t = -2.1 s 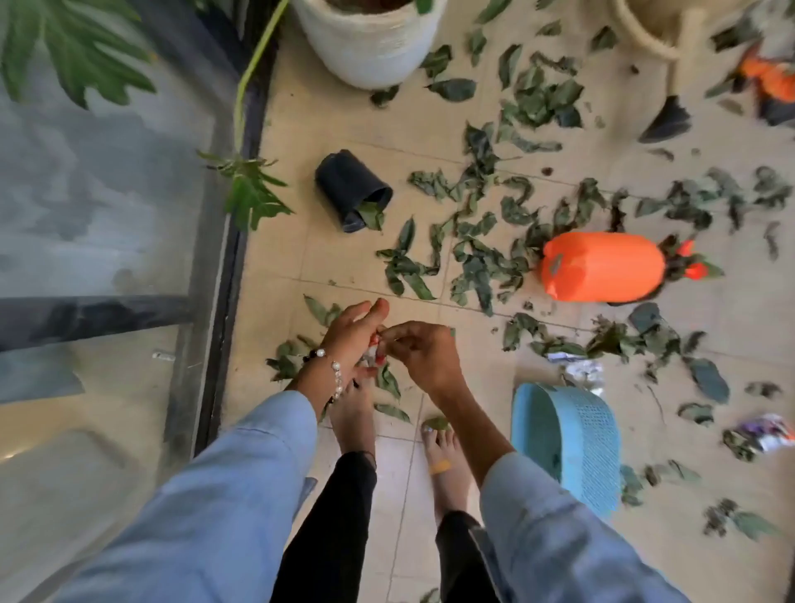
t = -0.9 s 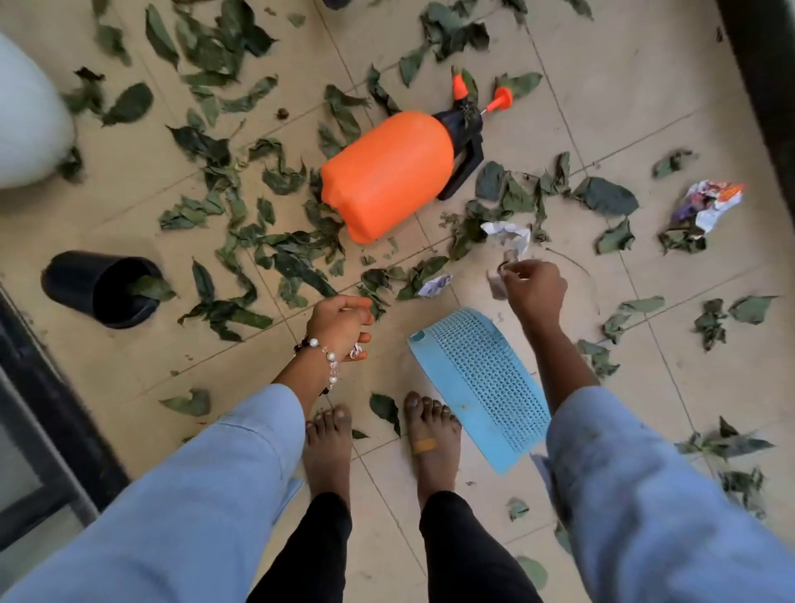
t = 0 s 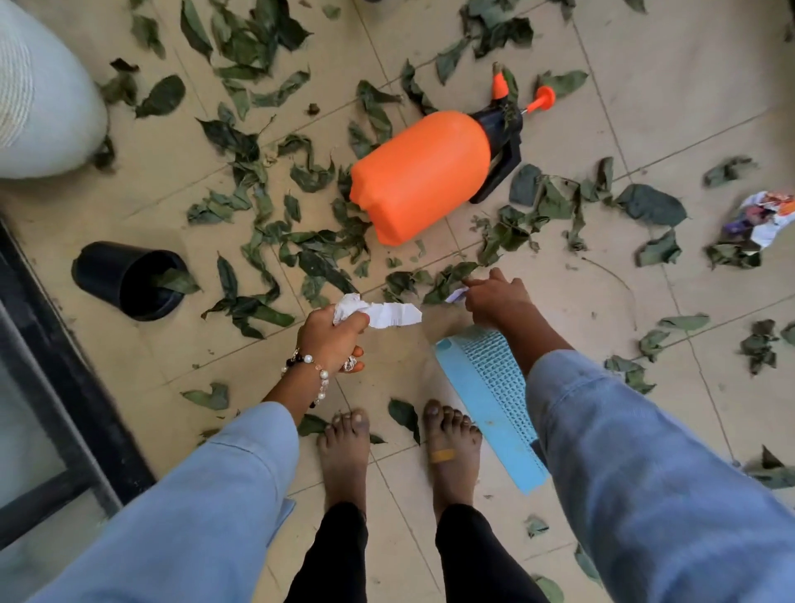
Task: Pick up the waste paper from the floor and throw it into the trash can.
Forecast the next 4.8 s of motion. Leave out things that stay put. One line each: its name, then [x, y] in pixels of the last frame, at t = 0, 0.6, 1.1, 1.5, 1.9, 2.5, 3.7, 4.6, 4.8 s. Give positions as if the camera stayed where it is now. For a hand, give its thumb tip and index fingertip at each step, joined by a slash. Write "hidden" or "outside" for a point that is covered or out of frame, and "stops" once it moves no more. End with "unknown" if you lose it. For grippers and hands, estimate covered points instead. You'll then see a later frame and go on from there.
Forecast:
small red and white wrapper: [350, 363] [435, 382] outside outside [609, 163] outside hidden outside outside
crumpled white paper: [373, 313] [471, 329] outside outside [640, 125] outside hidden outside outside
small purple and white paper scrap: [457, 295] [519, 296] hidden hidden hidden outside hidden hidden hidden
crumpled orange, purple and white wrapper: [763, 216] [763, 216] [763, 216] [763, 216] [763, 216] outside hidden outside outside
left hand: [363, 315]/[366, 315] [479, 332]/[493, 314] outside outside [658, 136]/[672, 119] outside unknown
right hand: [480, 303]/[462, 296] [531, 321]/[550, 292] unknown

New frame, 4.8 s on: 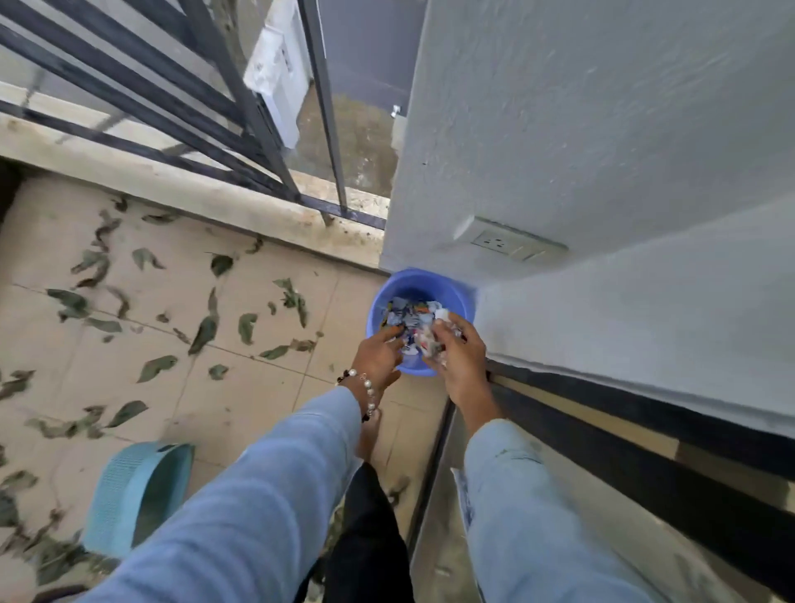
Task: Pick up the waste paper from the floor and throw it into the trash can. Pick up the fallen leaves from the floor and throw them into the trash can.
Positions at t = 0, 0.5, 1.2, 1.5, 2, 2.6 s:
left hand: [396, 354]/[401, 331] [352, 370]/[365, 351] outside outside outside outside
right hand: [432, 325]/[448, 311] [421, 356]/[436, 347] [94, 548]/[121, 555] outside outside outside

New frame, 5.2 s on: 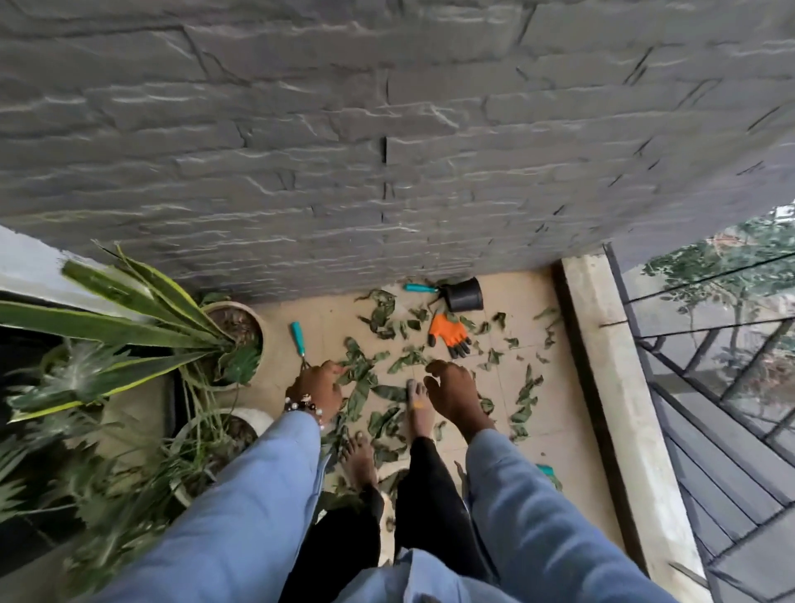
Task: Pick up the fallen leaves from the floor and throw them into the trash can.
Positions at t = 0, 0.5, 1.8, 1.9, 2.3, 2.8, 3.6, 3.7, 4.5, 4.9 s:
bunch of green fallen leaves: [380, 313] [380, 313] [380, 313] [377, 303] [380, 300] [365, 312] [346, 312] [352, 314] [342, 309] [356, 316]
left hand: [333, 379]/[340, 364] [370, 338]/[375, 333] [355, 306]/[357, 311] [350, 306]/[354, 310] [362, 303]/[357, 307] [366, 299]/[374, 302] [347, 298]/[355, 315] [351, 309]/[355, 319] [336, 290]/[341, 298] [362, 300]/[357, 313]
right hand: [429, 374]/[429, 367] [439, 328]/[437, 330] [385, 300]/[385, 295] [380, 302]/[379, 293] [384, 302]/[381, 299] [366, 308]/[364, 304] [384, 321]/[381, 318] [384, 321]/[377, 315] [356, 311]/[355, 304] [380, 337]/[377, 336]

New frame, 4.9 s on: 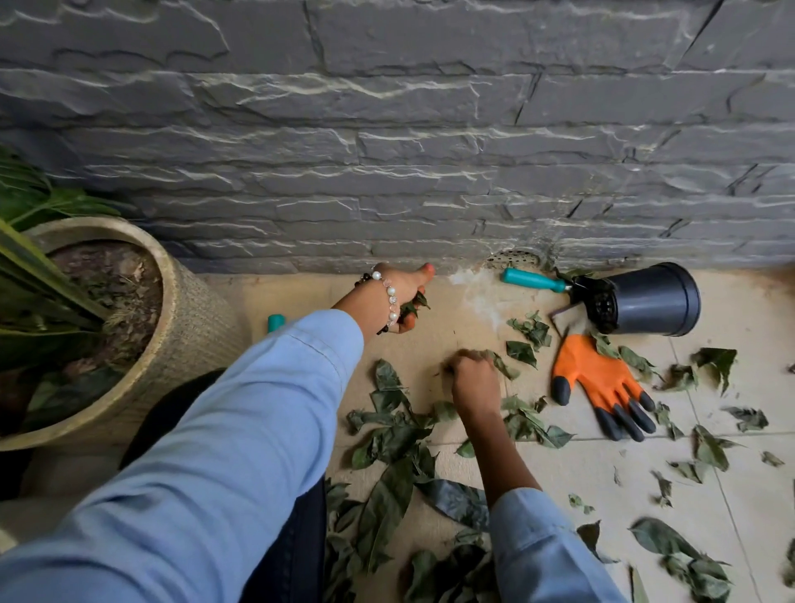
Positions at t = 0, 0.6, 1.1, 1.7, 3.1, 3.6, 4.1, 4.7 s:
bunch of green fallen leaves: [414, 305] [486, 322] [466, 313] [450, 312] [446, 329] [468, 331] [510, 333] [480, 312]
left hand: [433, 269]/[418, 295] [484, 293]/[493, 307] [474, 286]/[470, 303] [471, 282]/[455, 299] [475, 306]/[460, 315] [478, 320]/[488, 313] [531, 297]/[520, 309] [488, 299]/[495, 294]
right hand: [453, 367]/[445, 365] [495, 320]/[495, 300] [536, 334]/[529, 333] [530, 342]/[540, 313] [501, 334]/[501, 334] [505, 327]/[520, 316] [522, 314]/[507, 307] [544, 299]/[553, 284]

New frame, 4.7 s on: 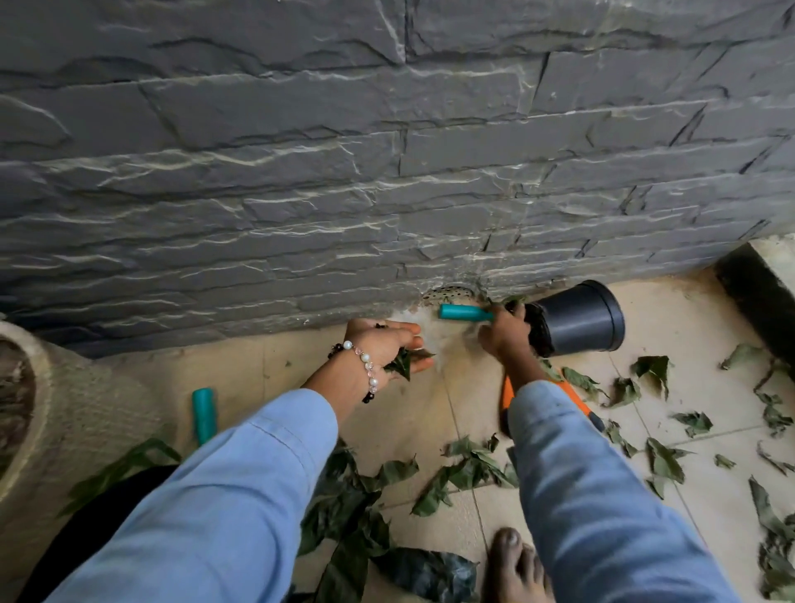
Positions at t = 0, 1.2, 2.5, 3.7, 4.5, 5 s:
bunch of green fallen leaves: [405, 361] [480, 394] [488, 384] [435, 379] [337, 380] [360, 378]
left hand: [413, 345]/[418, 339] [514, 354]/[502, 379] [502, 391]/[510, 376] [464, 364]/[448, 368] [350, 369]/[337, 371] [368, 376]/[373, 359]
right hand: [482, 330]/[490, 313] [491, 381]/[495, 375] [584, 380]/[579, 380] [595, 379]/[593, 382] [392, 378]/[383, 365] [433, 386]/[427, 377]

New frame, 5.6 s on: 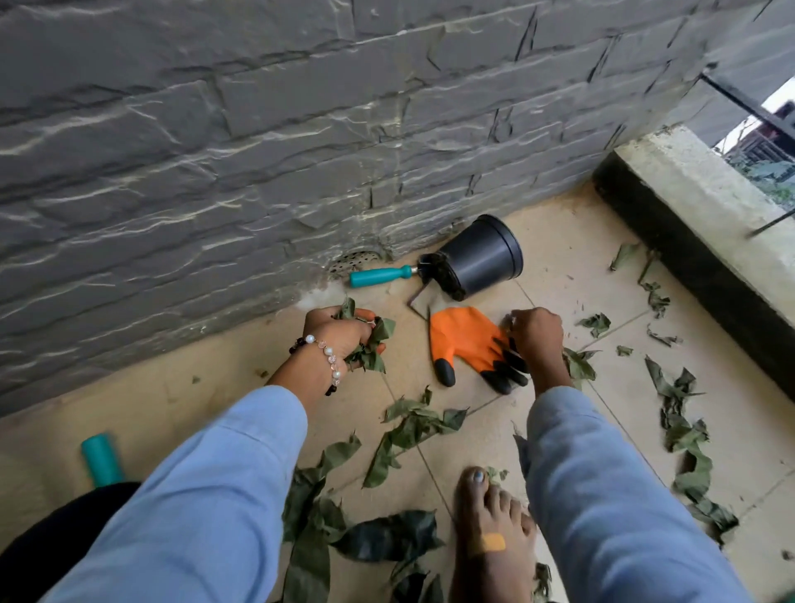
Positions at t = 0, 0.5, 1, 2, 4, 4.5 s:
bunch of green fallen leaves: [369, 344] [475, 359] hidden hidden hidden hidden
left hand: [370, 343]/[376, 323] [475, 355]/[477, 335] unknown
right hand: [516, 325]/[511, 330] [557, 305]/[555, 303] unknown

